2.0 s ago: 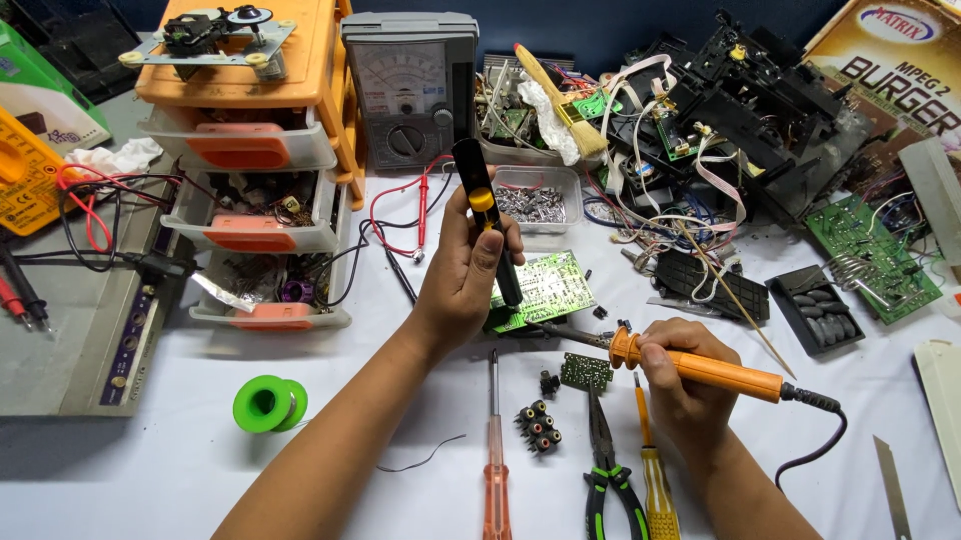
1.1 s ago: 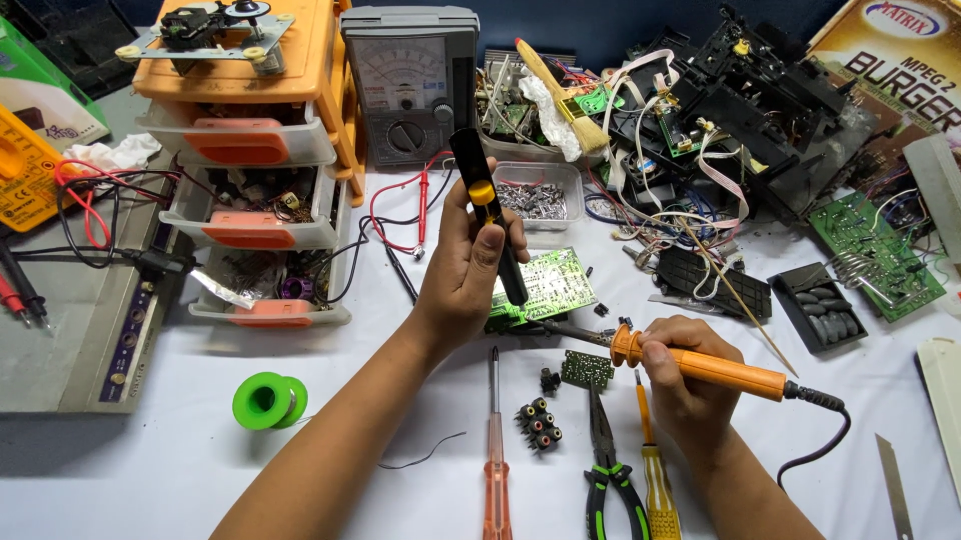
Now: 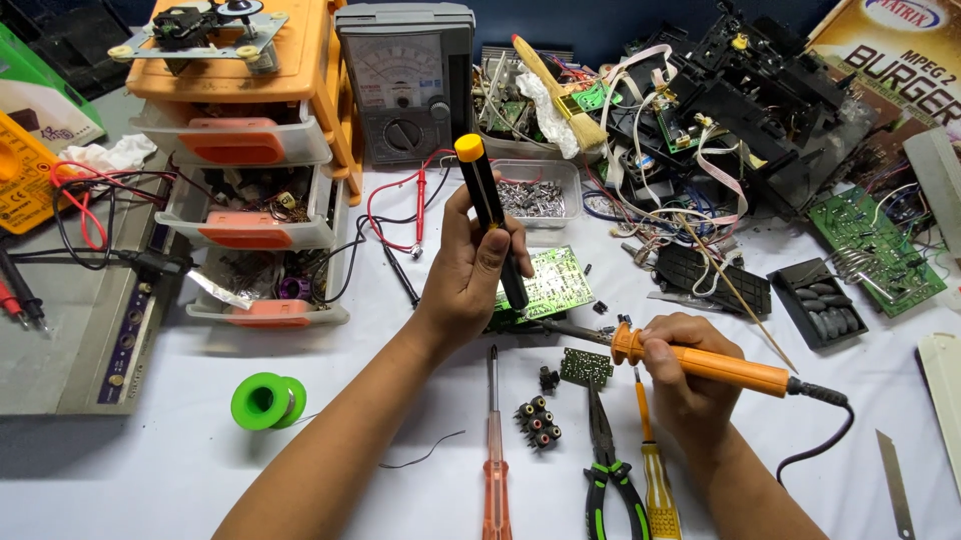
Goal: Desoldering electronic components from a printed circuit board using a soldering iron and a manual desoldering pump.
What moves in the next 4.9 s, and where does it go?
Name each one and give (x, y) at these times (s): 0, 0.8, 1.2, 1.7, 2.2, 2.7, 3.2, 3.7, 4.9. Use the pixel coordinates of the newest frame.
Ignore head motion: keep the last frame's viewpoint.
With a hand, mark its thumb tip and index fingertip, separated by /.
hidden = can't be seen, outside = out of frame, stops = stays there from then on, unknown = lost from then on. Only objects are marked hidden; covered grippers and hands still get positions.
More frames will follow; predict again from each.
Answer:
black and yellow desoldering pump: (494, 220) (496, 120) (501, 112) (485, 112) (481, 199) (490, 208) (490, 207) (492, 208) (501, 213)
orange soldering iron: (680, 359) (728, 346) (725, 352) (714, 354) (686, 357) (677, 361) stops
left hand: (500, 235)/(503, 183) (421, 66)/(506, 121) (496, 81)/(516, 98) (488, 127)/(499, 84) (488, 215)/(505, 190) (496, 220)/(513, 200) (497, 222)/(516, 202) (499, 222)/(518, 201) (506, 226)/(527, 208)
right hand: (656, 341)/(649, 343) (719, 326)/(710, 334) (709, 333)/(698, 336) (698, 337)/(688, 338) (663, 340)/(656, 343) (657, 344)/(648, 346) stops

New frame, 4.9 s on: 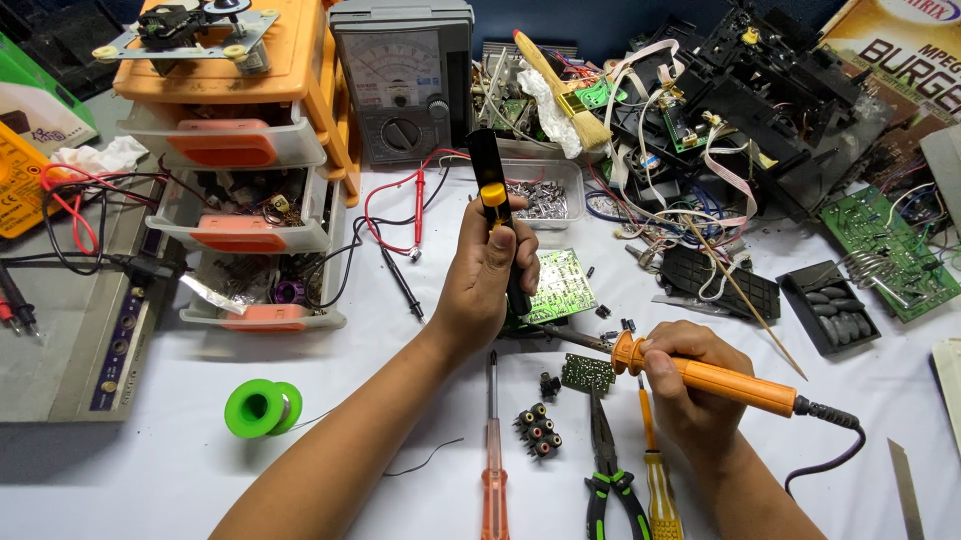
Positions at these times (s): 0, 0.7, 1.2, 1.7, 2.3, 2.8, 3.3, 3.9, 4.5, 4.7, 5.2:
black and yellow desoldering pump: (499, 218) (500, 220) (485, 215) (471, 185) (502, 115) (478, 99) (495, 193) (499, 212) stops
orange soldering iron: (680, 369) (680, 368) (697, 369) (744, 352) (745, 367) (742, 361) (723, 359) (703, 364) (688, 368) stops
left hand: (503, 231)/(526, 211) (505, 235)/(526, 218) (490, 222)/(510, 205) (409, 166)/(483, 188) (457, 63)/(513, 117) (490, 98)/(493, 88) (493, 208)/(521, 167) (505, 227)/(528, 210) stops
right hand: (656, 352)/(650, 352) (656, 351)/(650, 351) (673, 350)/(665, 352) (731, 333)/(723, 337) (729, 346)/(719, 348) (735, 340)/(720, 342) (706, 341)/(694, 342) (681, 347)/(672, 350) (667, 351)/(659, 354) stops

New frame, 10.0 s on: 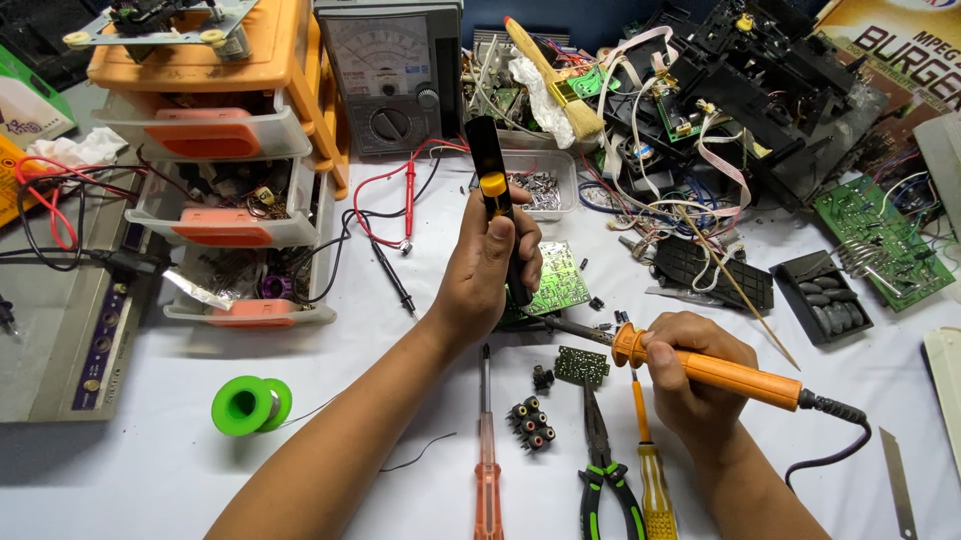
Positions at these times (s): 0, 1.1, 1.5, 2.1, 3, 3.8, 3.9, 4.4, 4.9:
black and yellow desoldering pump: (499, 207) (463, 184) (459, 161) (472, 130) (490, 192) stops
orange soldering iron: (682, 361) (713, 353) (715, 354) (727, 363) (702, 357) (685, 361) stops
left hand: (505, 221)/(529, 205) (470, 193)/(472, 147) (365, 141)/(473, 159) (461, 112)/(479, 128) (497, 206)/(517, 185) (498, 212)/(521, 200) stops
right hand: (658, 343)/(653, 347) (696, 334)/(686, 338) (696, 335)/(688, 341) (704, 344)/(693, 347) (681, 337)/(672, 340) (663, 343)/(655, 347) stops

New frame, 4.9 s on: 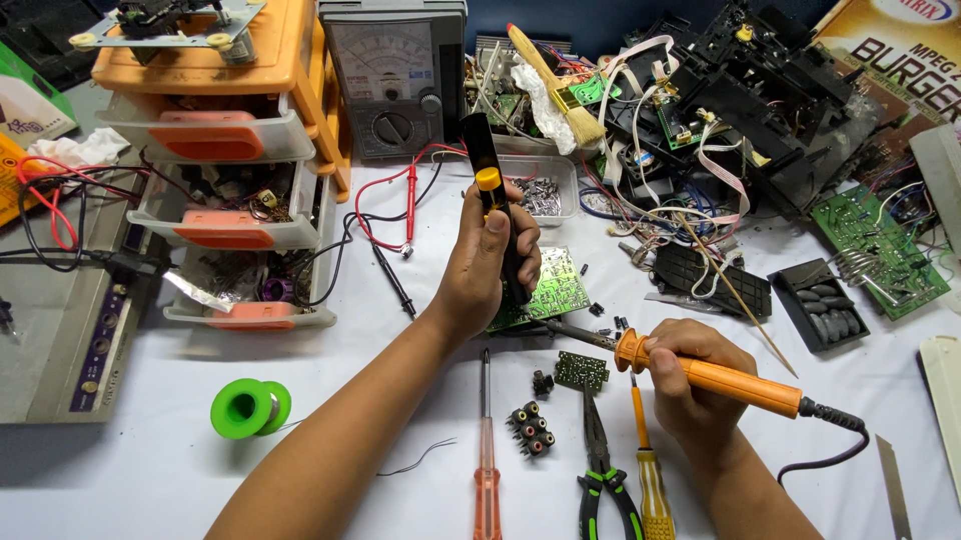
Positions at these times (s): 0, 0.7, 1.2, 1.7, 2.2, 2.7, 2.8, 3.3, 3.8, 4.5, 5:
right hand: (662, 350)/(655, 353) (662, 344)/(655, 350) (667, 331)/(659, 340) (666, 339)/(657, 343) stops

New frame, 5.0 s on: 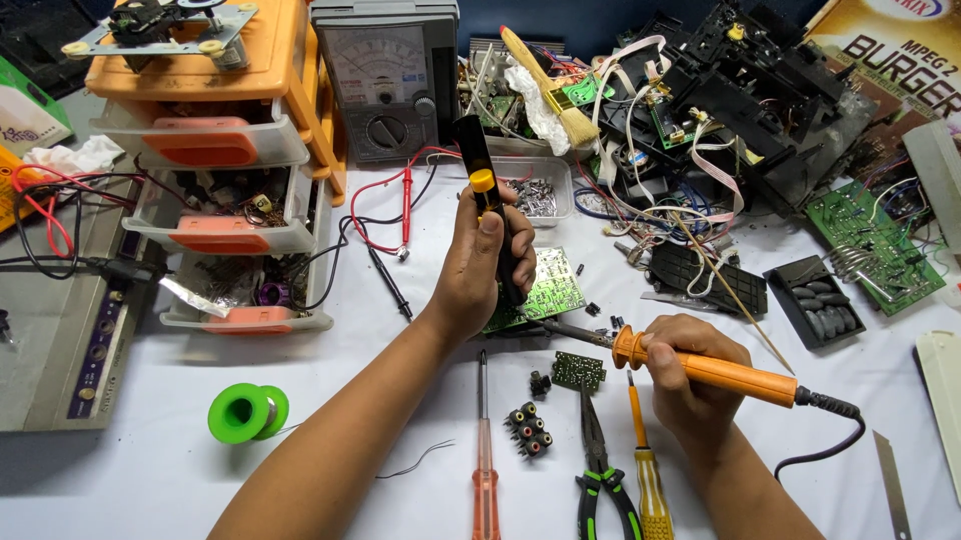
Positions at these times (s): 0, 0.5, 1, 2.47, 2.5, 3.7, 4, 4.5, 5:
black and yellow desoldering pump: (488, 204) (492, 207) (504, 213) (458, 149) (461, 145) (481, 196) (498, 209) stops
orange soldering iron: (680, 361) (681, 362) (681, 362) (724, 352) (724, 353) (692, 358) (691, 358) stops
left hand: (494, 217)/(516, 206) (498, 219)/(520, 209) (506, 227)/(531, 218) (369, 129)/(480, 162) (372, 122)/(479, 160) (480, 205)/(502, 170) (500, 219)/(521, 191) stops
right hand: (660, 344)/(651, 352) (658, 344)/(651, 349) (658, 342)/(652, 348) (710, 333)/(702, 338) (710, 334)/(701, 339) (672, 341)/(664, 347) (672, 341)/(662, 347) (663, 341)/(655, 345) (662, 341)/(655, 346)

